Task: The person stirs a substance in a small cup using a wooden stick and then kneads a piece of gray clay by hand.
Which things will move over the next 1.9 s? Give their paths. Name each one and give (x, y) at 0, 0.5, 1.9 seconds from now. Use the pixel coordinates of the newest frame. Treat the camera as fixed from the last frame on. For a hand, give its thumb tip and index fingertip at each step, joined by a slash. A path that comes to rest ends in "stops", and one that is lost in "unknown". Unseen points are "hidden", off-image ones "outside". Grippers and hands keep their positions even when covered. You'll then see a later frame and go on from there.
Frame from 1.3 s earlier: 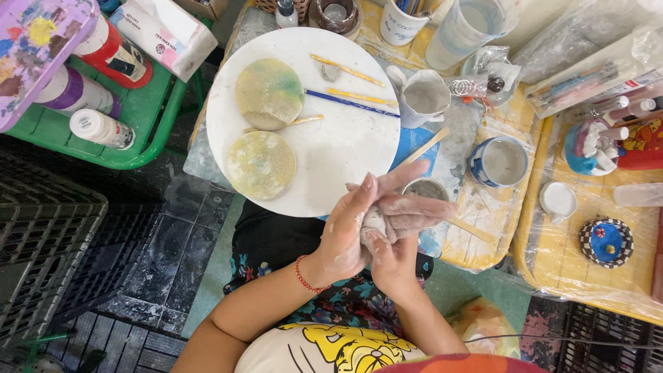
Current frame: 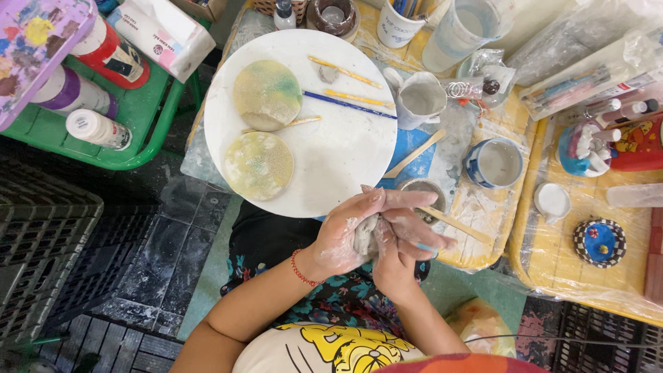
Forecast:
lump of gray clay: (367, 236) (373, 241) (358, 216)
left hand: (374, 194)/(426, 205) (370, 191)/(423, 203) (341, 167)/(386, 164)
right hand: (383, 233)/(389, 209) (390, 233)/(389, 203) (351, 230)/(362, 191)

